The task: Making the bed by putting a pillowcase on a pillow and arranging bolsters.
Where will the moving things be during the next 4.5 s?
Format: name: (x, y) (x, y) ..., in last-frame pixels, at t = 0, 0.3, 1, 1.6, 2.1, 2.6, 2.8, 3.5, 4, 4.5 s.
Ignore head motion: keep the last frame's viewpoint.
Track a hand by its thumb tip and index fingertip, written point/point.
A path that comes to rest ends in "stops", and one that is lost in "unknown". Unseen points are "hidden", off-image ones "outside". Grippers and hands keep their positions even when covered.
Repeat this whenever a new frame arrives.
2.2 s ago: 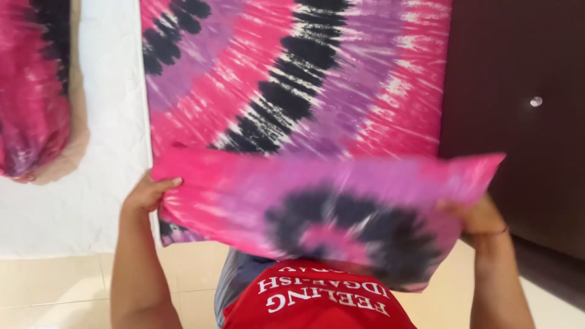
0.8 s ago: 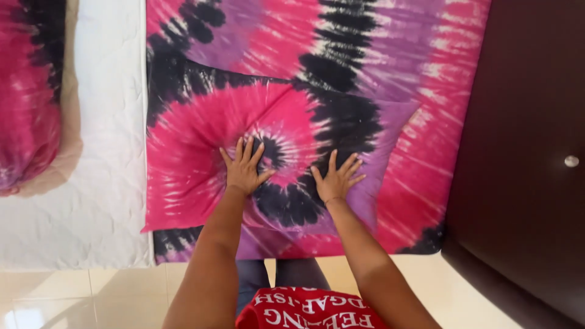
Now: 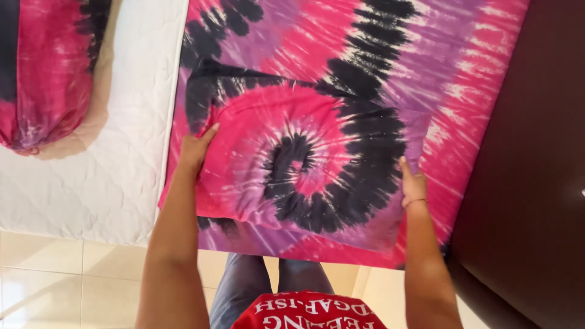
pink, purple and black tie-dye pillow: (297, 160) (312, 159) (322, 118) (424, 292) (526, 313) outside (557, 14) (462, 79) (442, 92) (448, 89)
left hand: (215, 126)/(204, 127) (227, 79)/(214, 62) (253, 219)/(250, 217) outside/(265, 325) outside outside/(580, 83) (417, 148)/(403, 137) (361, 181)/(349, 174) (329, 175)/(325, 178) (323, 177)/(322, 184)
right hand: (403, 158)/(401, 167) (416, 210)/(406, 204) (388, 202)/(384, 200) outside outside outside (549, 160)/(544, 175) (474, 196)/(466, 202) (463, 218)/(454, 215) (464, 216)/(458, 210)

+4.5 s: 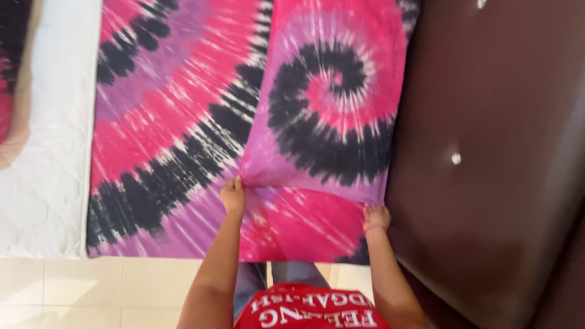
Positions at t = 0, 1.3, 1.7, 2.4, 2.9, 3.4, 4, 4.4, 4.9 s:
pink, purple and black tie-dye pillow: (331, 87) outside stops
left hand: (239, 171)/(242, 179) (169, 298)/(170, 293) outside outside outside outside outside outside outside
right hand: (382, 201)/(380, 199) (298, 176)/(295, 173) (126, 255)/(126, 254) outside outside outside outside outside outside

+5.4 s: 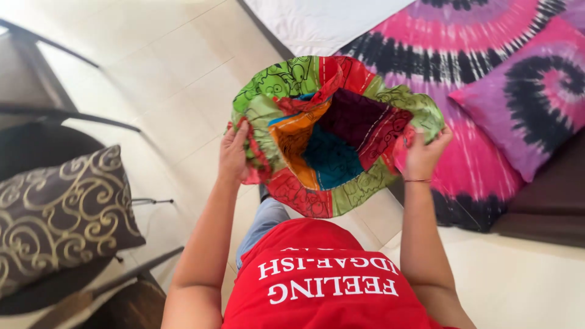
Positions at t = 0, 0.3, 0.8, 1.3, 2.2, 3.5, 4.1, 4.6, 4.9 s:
multicolored patchwork cartoon pillowcase: (334, 135) (370, 166) (427, 141) (481, 125) (548, 72) (580, 29) outside (504, 76) (493, 80)
left hand: (244, 122)/(252, 120) (344, 139)/(350, 152) (365, 115)/(373, 122) (347, 48)/(357, 49) (454, 173)/(450, 178) (491, 4)/(487, 2) (440, 37)/(431, 31) (341, 109)/(339, 99) (323, 126)/(316, 110)
right hand: (423, 125)/(433, 115) (350, 164)/(358, 145) (411, 167)/(405, 167) (515, 226)/(518, 218) (565, 111)/(578, 112) outside (516, 171)/(515, 170) (415, 219)/(419, 218) (401, 200)/(401, 196)

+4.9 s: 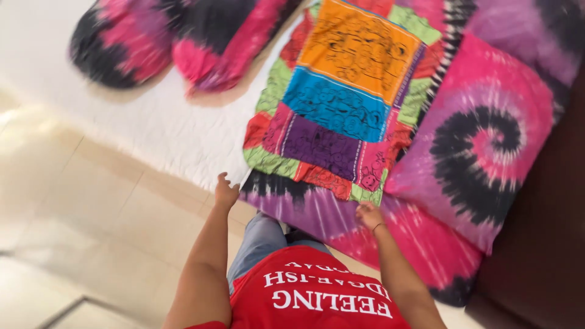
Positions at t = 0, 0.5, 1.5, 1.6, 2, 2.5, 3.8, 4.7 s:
brown pillow with gold swirls: hidden outside outside outside outside outside (169, 315) outside
left hand: (238, 184)/(222, 171) (226, 255)/(218, 254) outside outside outside outside outside outside
right hand: (357, 210)/(357, 204) (318, 205)/(316, 206) outside outside outside outside (211, 258)/(216, 260) outside

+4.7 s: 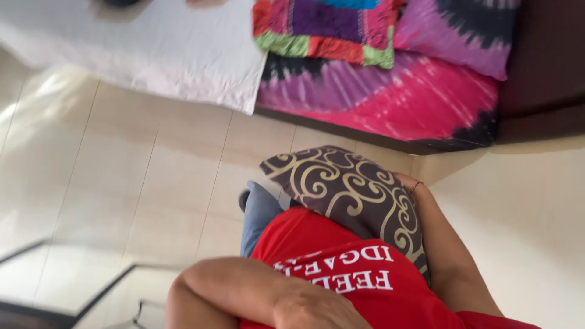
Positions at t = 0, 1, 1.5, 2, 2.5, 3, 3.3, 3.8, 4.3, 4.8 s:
multicolored patchwork cartoon pillowcase: (324, 26) (324, 26) (339, 20) (337, 34) (340, 8) outside outside outside outside outside
brown pillow with gold swirls: (356, 196) (373, 173) (383, 108) (377, 83) (350, 54) (361, 42) outside outside (404, 5) (408, 8)
left hand: outside (388, 93)/(381, 72) (337, 56)/(333, 35) (322, 74)/(320, 72) (330, 13)/(331, 9) (299, 3)/outside outside (299, 8)/outside (311, 4)/outside (320, 12)/outside
right hand: (383, 177)/(376, 176) (407, 193)/(405, 189) (425, 145)/(425, 145) (412, 122)/(410, 120) (362, 84)/(359, 83) (395, 63)/(397, 60) (333, 20)/(342, 7) (354, 20)/outside (334, 29)/(333, 1) (341, 28)/(339, 22)

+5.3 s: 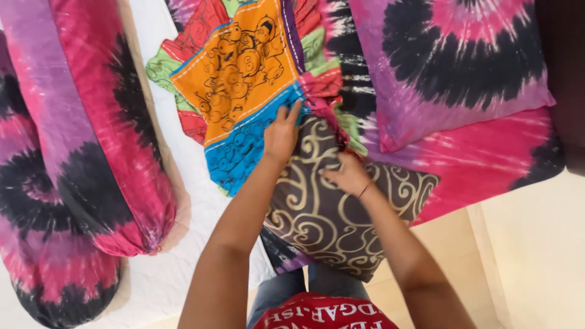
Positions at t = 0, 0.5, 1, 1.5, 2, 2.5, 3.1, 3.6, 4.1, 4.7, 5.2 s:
multicolored patchwork cartoon pillowcase: (249, 87) (254, 100) (270, 110) (275, 100) (244, 117) (270, 129) (280, 90) (283, 110) (276, 104) (227, 115) (239, 182)
brown pillow with gold swirls: (338, 201) (352, 211) (343, 214) (340, 205) (352, 211) (355, 236) (351, 194) (373, 189) (358, 181) (400, 236) (429, 267)
left hand: (291, 127)/(293, 98) (337, 149)/(337, 148) (282, 176)/(280, 165) (255, 178)/(237, 178) (272, 193)/(254, 175) (340, 266)/(322, 258) (277, 186)/(268, 178) (280, 213)/(258, 182) (254, 187)/(235, 168) (193, 153)/(185, 141) (267, 222)/(247, 207)
right hand: (322, 172)/(329, 161) (321, 183)/(316, 175) (335, 194)/(351, 175) (295, 198)/(289, 174) (353, 168)/(349, 160) (345, 169)/(350, 156) (312, 194)/(312, 166) (315, 173)/(313, 157) (380, 230)/(360, 215) (537, 262)/(544, 236) (557, 284)/(573, 267)

